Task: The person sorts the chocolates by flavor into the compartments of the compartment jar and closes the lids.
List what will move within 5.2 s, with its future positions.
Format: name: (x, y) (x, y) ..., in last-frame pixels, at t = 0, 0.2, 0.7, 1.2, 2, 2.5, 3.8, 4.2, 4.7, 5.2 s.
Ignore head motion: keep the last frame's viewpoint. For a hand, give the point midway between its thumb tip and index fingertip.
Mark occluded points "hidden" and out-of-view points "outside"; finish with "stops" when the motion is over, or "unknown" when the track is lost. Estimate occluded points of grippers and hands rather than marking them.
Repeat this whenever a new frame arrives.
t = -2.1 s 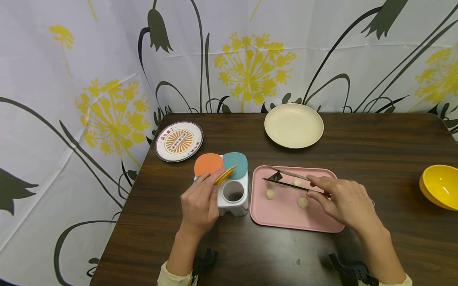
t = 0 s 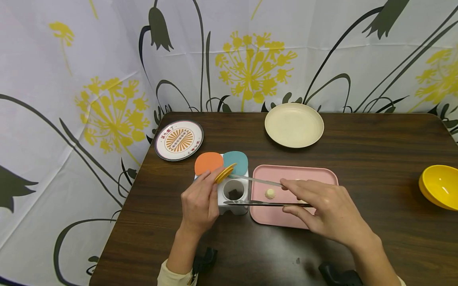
metal tongs: (281, 195) (290, 194) (326, 196) (364, 199) (392, 209) (391, 210) (392, 219) stops
yellow jar lid: (225, 172) (226, 172) (227, 173) (226, 174) (226, 174) (227, 174) (228, 176) (229, 180) (231, 189) (234, 192)
left hand: (211, 176) (211, 176) (212, 175) (212, 176) (213, 176) (212, 176) (214, 178) (216, 180) (221, 186) (222, 185)
right hand: (273, 196) (282, 194) (317, 197) (356, 201) (385, 208) (381, 209) (279, 190) (239, 191) (228, 194) (228, 198)

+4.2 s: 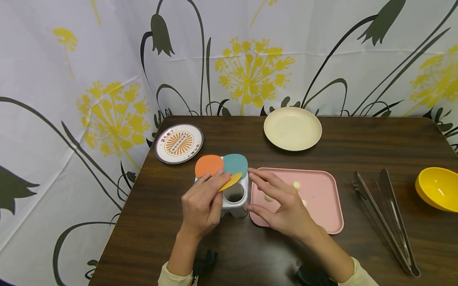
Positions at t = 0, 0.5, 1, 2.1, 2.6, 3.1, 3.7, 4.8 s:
yellow jar lid: (230, 181) (232, 191) (234, 194) (233, 194) (234, 193) (234, 194) (236, 181) (234, 172)
left hand: (217, 182) (221, 188) (222, 187) (221, 187) (221, 188) (221, 188) (222, 201) (224, 201)
right hand: (239, 192) (228, 196) (228, 199) (228, 199) (228, 199) (228, 201) (237, 183) (227, 204)

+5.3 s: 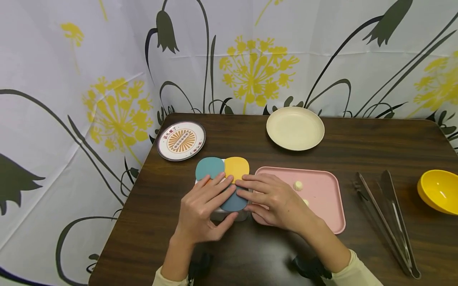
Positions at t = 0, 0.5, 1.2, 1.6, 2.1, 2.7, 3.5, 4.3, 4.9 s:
metal tongs: (391, 220) (391, 220) (391, 220) (391, 220) (391, 220) (391, 220) (391, 220) (391, 220) (388, 211)
blue jar lid: (234, 200) (235, 200) (237, 200) (236, 198) (234, 189) (230, 182) stops
left hand: (227, 198) (228, 196) (228, 196) (226, 193) (219, 186) (215, 181) stops
right hand: (232, 199) (233, 198) (234, 196) (233, 194) (235, 187) (239, 185) (280, 190) (367, 197) (377, 208)

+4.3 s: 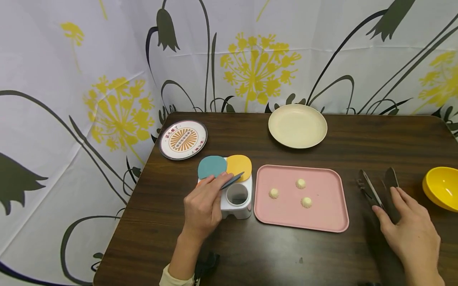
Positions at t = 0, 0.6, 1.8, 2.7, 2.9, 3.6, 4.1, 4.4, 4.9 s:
metal tongs: (384, 195) (393, 210) (368, 196) (329, 198) (329, 197) (330, 196) (318, 193) (300, 201) (281, 206)
round white chocolate: (301, 184) (301, 184) (301, 184) (301, 184) (301, 182) (300, 179) (282, 176) (258, 186) (239, 196)
right hand: (371, 196) (381, 206) (360, 199) (319, 199) (319, 198) (321, 196) (312, 198) (293, 203) (275, 207)

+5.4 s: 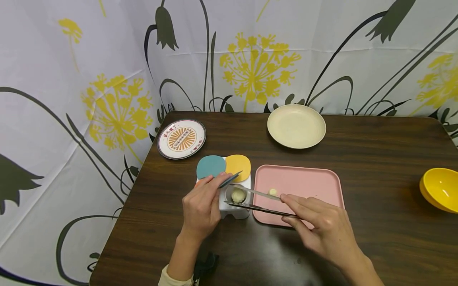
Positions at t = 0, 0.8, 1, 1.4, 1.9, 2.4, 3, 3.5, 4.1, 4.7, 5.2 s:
metal tongs: (281, 206) (294, 208) (312, 207) (339, 213) (340, 216) (342, 216) (343, 212) (334, 203) (294, 201) (280, 201) (282, 204)
round white chocolate: (305, 203) (305, 203) (305, 203) (305, 203) (305, 203) (305, 201) (306, 197) (290, 186) (247, 194) (237, 195) (238, 201)
right hand: (274, 206) (287, 207) (303, 206) (328, 213) (329, 216) (332, 216) (334, 213) (327, 206) (287, 202) (274, 201) (276, 203)

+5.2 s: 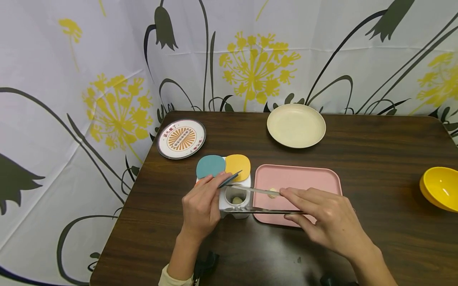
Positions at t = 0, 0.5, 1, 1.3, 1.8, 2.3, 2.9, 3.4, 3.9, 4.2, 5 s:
metal tongs: (281, 203) (299, 198) (305, 200) (305, 200) (303, 201) (304, 200) (309, 196) (302, 200) (283, 203) (280, 202) (293, 204)
round white chocolate: (272, 193) (272, 193) (272, 193) (272, 193) (272, 193) (273, 192) (273, 185) (256, 189) (239, 197) (240, 196) (238, 201)
right hand: (275, 202) (292, 198) (295, 200) (294, 199) (293, 200) (295, 200) (298, 197) (294, 201) (277, 204) (275, 203) (286, 204)

